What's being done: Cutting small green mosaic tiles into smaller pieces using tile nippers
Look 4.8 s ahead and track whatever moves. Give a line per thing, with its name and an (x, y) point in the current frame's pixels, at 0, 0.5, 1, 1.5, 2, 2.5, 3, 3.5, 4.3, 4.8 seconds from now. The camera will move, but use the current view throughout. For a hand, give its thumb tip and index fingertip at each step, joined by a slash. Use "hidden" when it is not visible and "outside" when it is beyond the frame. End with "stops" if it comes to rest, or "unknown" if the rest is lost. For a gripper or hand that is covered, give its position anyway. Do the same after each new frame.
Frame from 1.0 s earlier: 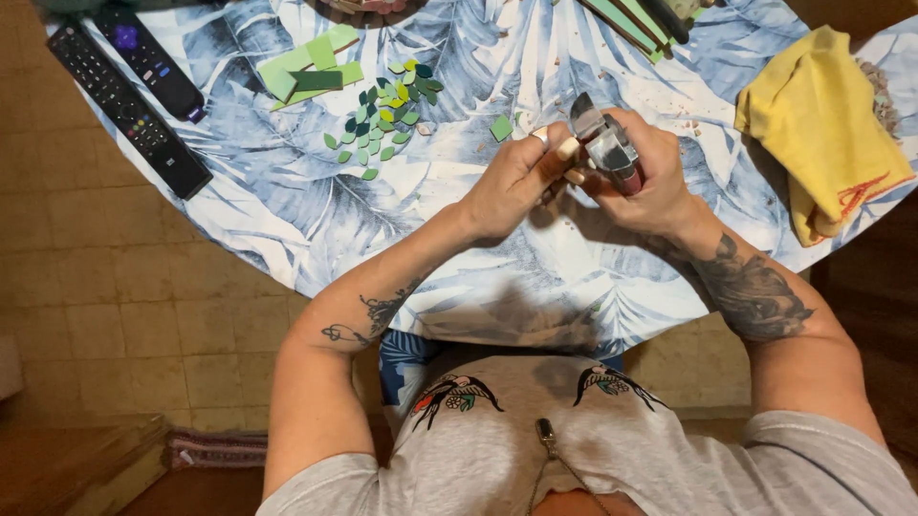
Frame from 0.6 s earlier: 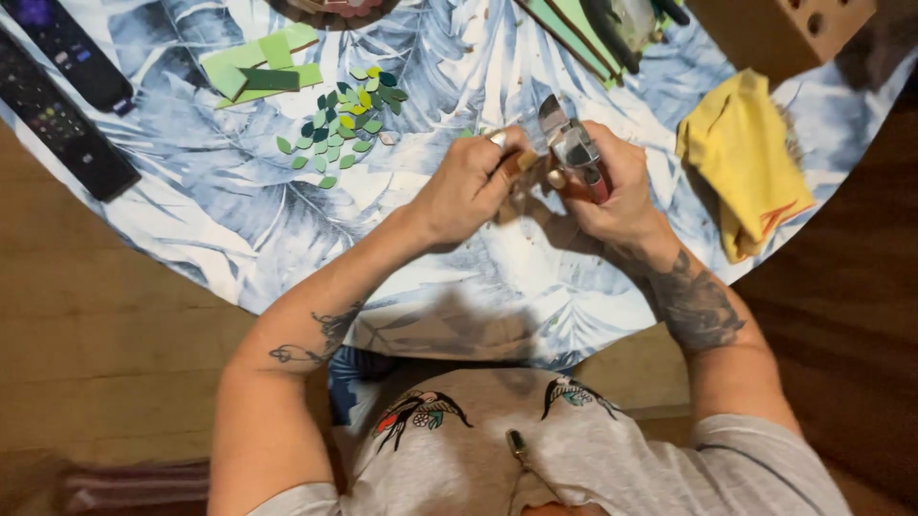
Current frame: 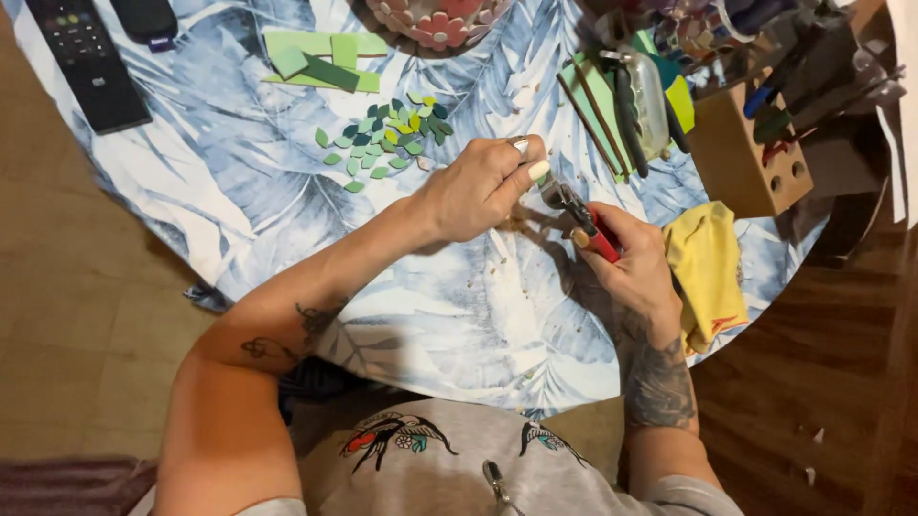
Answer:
red-handled tile nippers: (581, 221) (580, 226) (576, 224) (576, 226) (580, 225) (578, 225) (579, 226) (580, 220) (581, 221) (599, 197)
right hand: (577, 243)/(584, 210) (573, 246)/(582, 208) (576, 248)/(579, 215) (573, 247)/(577, 210) (578, 244)/(581, 210) (574, 245)/(581, 206) (584, 256)/(582, 212) (581, 243)/(580, 204) (586, 248)/(583, 215) (594, 224)/(604, 198)

